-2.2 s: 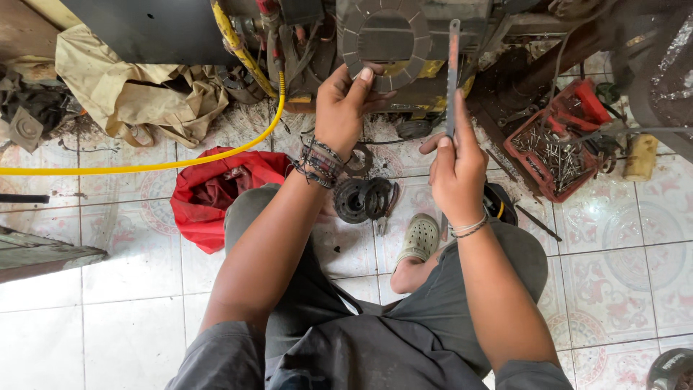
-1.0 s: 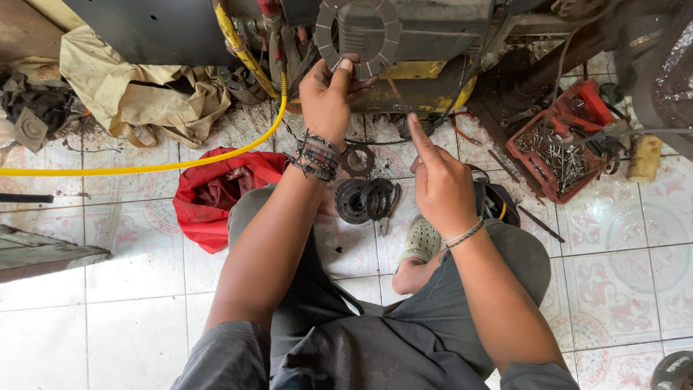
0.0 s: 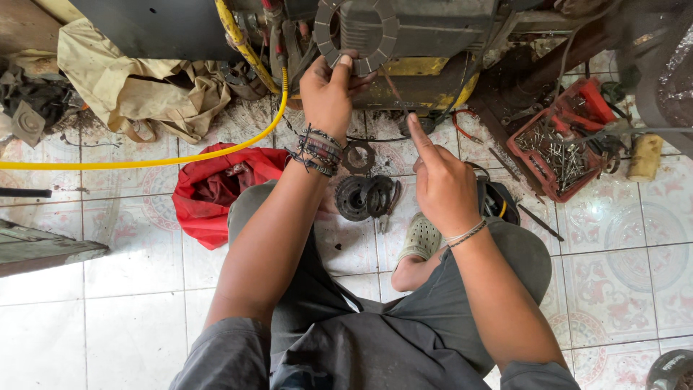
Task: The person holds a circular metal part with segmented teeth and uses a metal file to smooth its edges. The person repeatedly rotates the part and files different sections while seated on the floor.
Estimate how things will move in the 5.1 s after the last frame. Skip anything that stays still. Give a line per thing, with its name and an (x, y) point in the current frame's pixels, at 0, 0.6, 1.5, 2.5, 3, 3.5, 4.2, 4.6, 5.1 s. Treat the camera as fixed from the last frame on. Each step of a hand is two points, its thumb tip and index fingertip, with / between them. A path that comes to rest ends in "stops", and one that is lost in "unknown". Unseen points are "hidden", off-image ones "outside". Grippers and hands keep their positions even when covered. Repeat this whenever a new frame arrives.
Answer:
segmented metal ring (clutch plate): (356, 28) (356, 29) (355, 34) (377, 62) (387, 35) (404, 41) (376, 34) (366, 33) (382, 50)
thin hacksaw blade (file): (414, 119) (415, 120) (412, 118) (403, 113) (455, 111) (438, 101) (413, 118) (408, 124) (410, 114)
left hand: (348, 57)/(356, 57) (347, 57)/(355, 58) (346, 61)/(354, 64) (368, 76)/(370, 85) (374, 69)/(383, 65) (377, 71)/(382, 62) (361, 62)/(371, 61) (351, 60)/(362, 62) (367, 73)/(377, 75)
right hand: (428, 163)/(414, 118) (430, 161)/(416, 118) (429, 160)/(411, 116) (423, 157)/(402, 111) (452, 134)/(464, 94) (444, 132)/(445, 96) (421, 158)/(415, 117) (420, 167)/(409, 123) (420, 160)/(411, 114)

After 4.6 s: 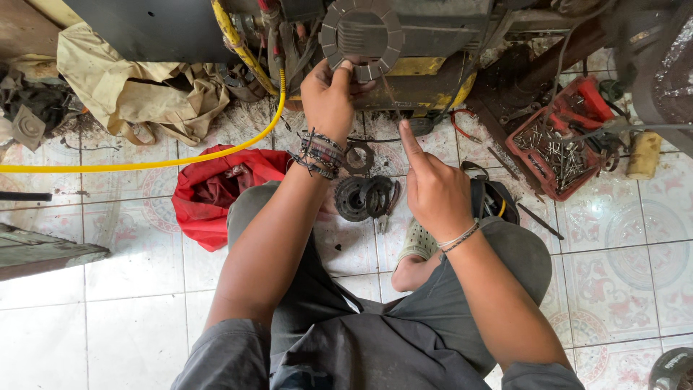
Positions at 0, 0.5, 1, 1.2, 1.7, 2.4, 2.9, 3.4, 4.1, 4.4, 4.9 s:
segmented metal ring (clutch plate): (362, 35) (378, 51) (379, 52) (389, 59) (381, 60) (381, 56) (383, 56) (373, 51) (375, 46) (374, 56) (389, 73)
thin hacksaw blade (file): (405, 125) (407, 114) (408, 116) (409, 104) (409, 112) (404, 101) (405, 105) (403, 113) stops
left hand: (348, 61)/(359, 63) (364, 74)/(374, 76) (360, 76)/(371, 75) (369, 83)/(377, 81) (365, 82)/(375, 80) (363, 78)/(371, 77) (365, 80)/(373, 80) (356, 77)/(364, 77) (356, 73)/(367, 68) (355, 77)/(366, 76) (372, 90)/(381, 94)
right hand: (418, 167)/(406, 123) (417, 160)/(408, 115) (420, 158)/(406, 113) (420, 147)/(407, 101) (421, 153)/(406, 109) (417, 142)/(403, 97) (418, 145)/(403, 102) (417, 150)/(403, 110) (417, 144)/(404, 103) (415, 155)/(401, 115) (416, 151)/(404, 108)

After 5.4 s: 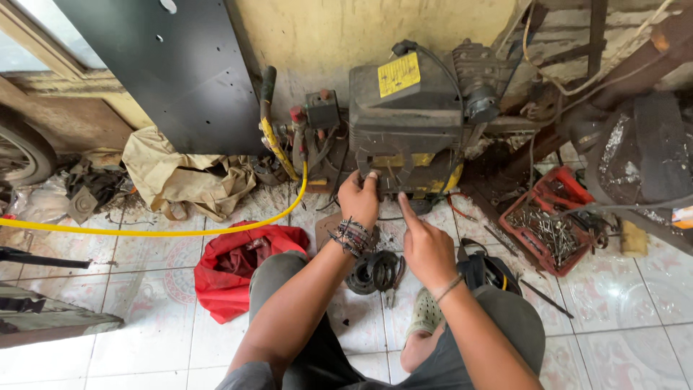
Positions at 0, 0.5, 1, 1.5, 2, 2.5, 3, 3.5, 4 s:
segmented metal ring (clutch plate): (383, 158) (366, 150) (382, 157) (382, 140) (397, 150) (369, 140) (357, 137) (357, 137) (362, 142)
thin hacksaw blade (file): (403, 197) (396, 202) (396, 193) (438, 191) (416, 186) (418, 189) (399, 200) stops
left hand: (366, 175)/(371, 174) (352, 164)/(357, 164) (362, 172)/(369, 173) (369, 165)/(378, 160) (374, 166)/(382, 162) (358, 163)/(365, 157) (347, 156)/(355, 150) (347, 157)/(357, 151) (353, 161)/(360, 156)
right hand: (413, 228)/(401, 195) (409, 234)/(395, 200) (410, 225)/(395, 190) (439, 210)/(443, 180) (426, 216)/(414, 186) (426, 217)/(416, 185) (415, 232)/(397, 199) stops

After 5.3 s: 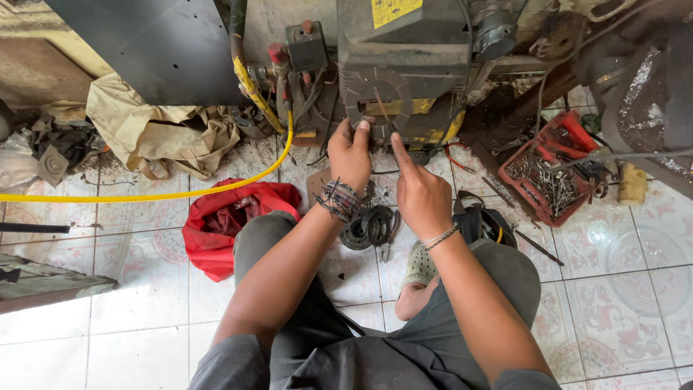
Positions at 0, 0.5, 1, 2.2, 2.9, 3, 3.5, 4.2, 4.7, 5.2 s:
segmented metal ring (clutch plate): (377, 100) (372, 97) (372, 97) (373, 101) (375, 83) (380, 84) (378, 85) (337, 79) (338, 79) (345, 85)
thin hacksaw blade (file): (394, 136) (392, 142) (392, 139) (392, 143) (430, 138) (430, 138) (413, 138) (390, 151) (389, 153) (389, 157)
left hand: (358, 124)/(369, 120) (355, 120)/(366, 117) (356, 121)/(366, 117) (358, 124)/(365, 120) (354, 112)/(363, 102) (356, 111)/(365, 102) (353, 112)/(364, 103) (329, 105)/(339, 96) (330, 104)/(343, 98) (336, 111)/(345, 106)
right hand: (409, 172)/(394, 134) (407, 176)/(392, 141) (407, 172)/(392, 137) (407, 176)/(392, 141) (435, 169)/(431, 132) (434, 169)/(431, 135) (421, 169)/(410, 138) (408, 186)/(388, 150) (408, 189)/(387, 151) (409, 193)/(387, 156)

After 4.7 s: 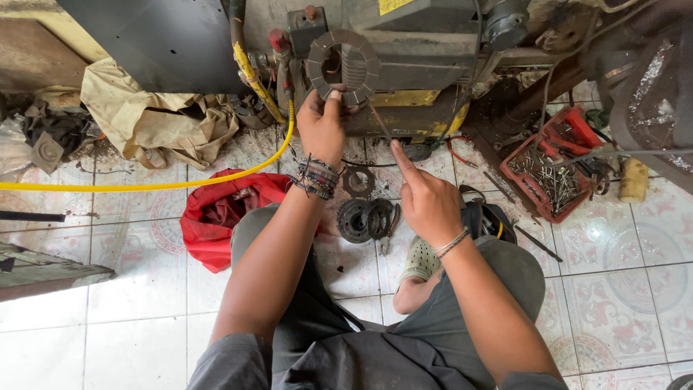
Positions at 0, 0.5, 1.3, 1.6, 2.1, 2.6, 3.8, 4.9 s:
segmented metal ring (clutch plate): (343, 66) (350, 73) (359, 82) (348, 74) (359, 82) stops
left hand: (334, 93)/(347, 87) (340, 99)/(350, 95) (348, 104)/(357, 100) (337, 100)/(348, 95) (346, 102)/(357, 99) stops
right hand: (412, 182)/(392, 142) (413, 186)/(392, 147) (408, 176)/(388, 139) (410, 179)/(389, 143) (410, 175)/(390, 138) (411, 171)/(392, 134) (409, 178)/(390, 141) (407, 169)/(390, 136)

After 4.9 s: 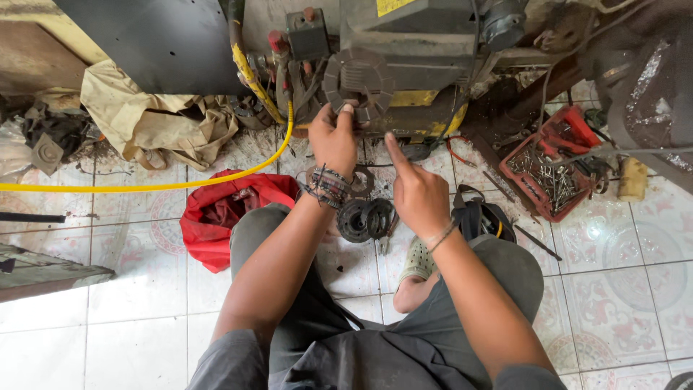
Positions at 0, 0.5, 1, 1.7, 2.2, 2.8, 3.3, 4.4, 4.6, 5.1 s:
segmented metal ring (clutch plate): (358, 85) (356, 85) (361, 84) (374, 93) (366, 91) (324, 54) (376, 70) (362, 69) stops
thin hacksaw blade (file): (389, 136) (388, 140) (388, 132) (393, 127) (391, 136) (418, 136) (417, 127) (394, 137) stops
left hand: (349, 106)/(357, 103) (345, 105)/(354, 103) (349, 104)/(359, 101) (362, 115)/(371, 113) (354, 110)/(363, 108) (317, 84)/(327, 76) (349, 96)/(360, 90) (347, 99)/(359, 94) stops
right hand: (405, 169)/(389, 137) (405, 175)/(387, 139) (403, 167)/(387, 131) (408, 162)/(394, 127) (406, 169)/(391, 135) (430, 171)/(420, 134) (425, 161)/(420, 134) (410, 170)/(395, 137) stops

